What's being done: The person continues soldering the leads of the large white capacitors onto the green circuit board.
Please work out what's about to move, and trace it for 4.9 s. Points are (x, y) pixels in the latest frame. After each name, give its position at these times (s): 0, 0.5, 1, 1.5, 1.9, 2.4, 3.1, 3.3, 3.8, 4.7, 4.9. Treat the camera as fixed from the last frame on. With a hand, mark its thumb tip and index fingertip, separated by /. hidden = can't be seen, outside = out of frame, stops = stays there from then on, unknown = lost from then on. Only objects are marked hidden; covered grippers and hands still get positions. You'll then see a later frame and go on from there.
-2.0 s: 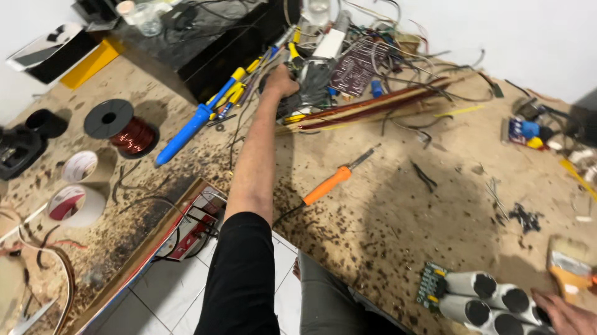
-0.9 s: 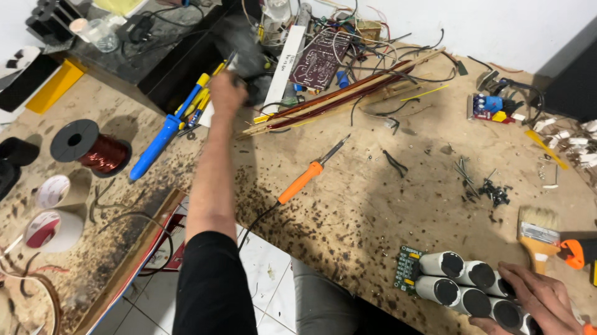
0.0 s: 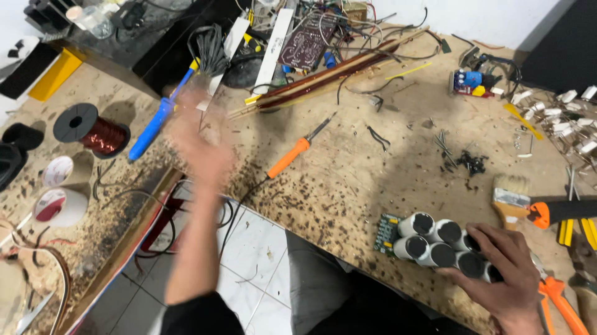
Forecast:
green circuit board with large white capacitors: (437, 246) (428, 248) (429, 242) (434, 241) (427, 242) (434, 257) (450, 271) (445, 271) (441, 254) (433, 245) (438, 247)
left hand: (215, 108)/(209, 92) (423, 281)/(420, 206) (418, 227)/(426, 214) (421, 245)/(423, 216) (408, 265)/(391, 201) (417, 278)/(399, 225) (423, 280)/(422, 242) (416, 277)/(414, 240) (419, 268)/(393, 225) (440, 284)/(396, 240) (447, 293)/(402, 242)
right hand: (440, 265)/(469, 231) (418, 256)/(443, 227) (418, 274)/(446, 219) (428, 278)/(471, 217) (427, 270)/(471, 222) (450, 292)/(476, 234) (416, 273)/(423, 271) (409, 269)/(417, 270) (380, 252)/(392, 247) (540, 322)/(568, 316) (535, 315)/(554, 307)

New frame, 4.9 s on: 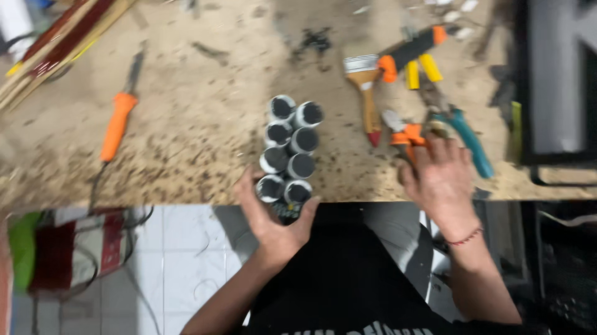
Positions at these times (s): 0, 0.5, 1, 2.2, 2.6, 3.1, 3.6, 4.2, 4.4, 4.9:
green circuit board with large white capacitors: (289, 154) (274, 155) (277, 158) (285, 143) (281, 142) (287, 139) (286, 142) (288, 148) stops
left hand: (316, 194)/(253, 168) (242, 190)/(231, 145) (267, 179)/(264, 110) (262, 141)/(241, 90) (292, 154)/(252, 97) (310, 184)/(290, 148) (319, 189)/(294, 146) (312, 191)/(288, 154) stops
right hand: (403, 166)/(415, 152) (400, 158)/(419, 154) (305, 220)/(317, 192) (321, 183)/(324, 138) (302, 182)/(297, 139) (312, 185)/(316, 146) (313, 180)/(319, 150) (313, 182)/(318, 159) (313, 182)/(316, 163) (313, 184)/(319, 164)

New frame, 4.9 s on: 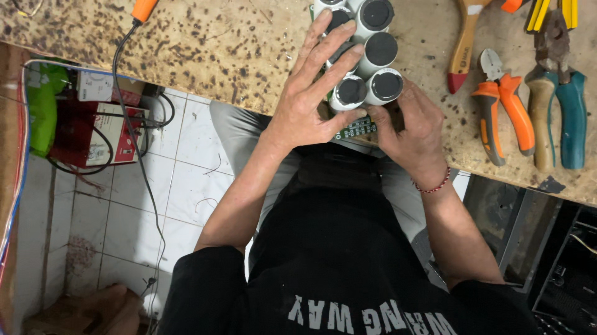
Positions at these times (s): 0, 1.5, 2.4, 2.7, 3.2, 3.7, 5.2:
green circuit board with large white capacitors: (360, 51) (363, 40) (369, 40) (370, 43) (370, 43) (369, 40) (367, 37)
left hand: (367, 110)/(359, 50) (375, 100)/(336, 10) (379, 95)/(339, 26) (381, 93)/(338, 26) (377, 98)/(333, 28) (383, 97)/(338, 21) (368, 88)/(342, 10)
right hand: (369, 104)/(384, 84) (381, 101)/(399, 69) (385, 104)/(411, 63) (388, 105)/(411, 65) (391, 106)/(412, 66) (382, 106)/(407, 66) (394, 111)/(416, 68)

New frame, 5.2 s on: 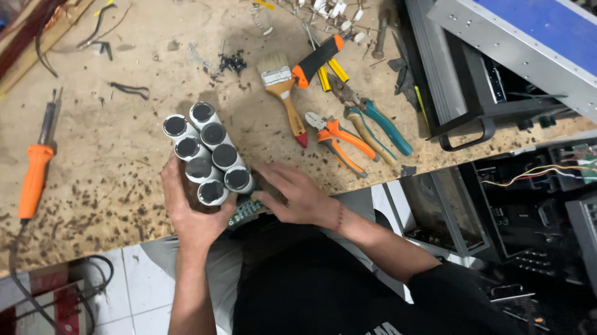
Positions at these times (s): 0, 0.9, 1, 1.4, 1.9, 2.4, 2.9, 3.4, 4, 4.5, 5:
bunch of wired white ceramic resistors: (334, 14) (334, 14) (334, 14) (334, 14) outside outside outside outside outside outside outside
left hand: (233, 184)/(178, 152) (239, 177)/(178, 153) (230, 180)/(175, 147) (216, 187)/(168, 140) (226, 188)/(150, 169) (225, 189)/(153, 170) (223, 188)/(156, 170) (219, 187)/(163, 167) (222, 189)/(157, 172) (221, 188)/(159, 173) (222, 189)/(174, 167)
right hand: (259, 190)/(251, 160) (342, 170)/(373, 121) (342, 169)/(373, 121) (341, 173)/(373, 119) (319, 5)/outside (319, 1)/outside outside unknown

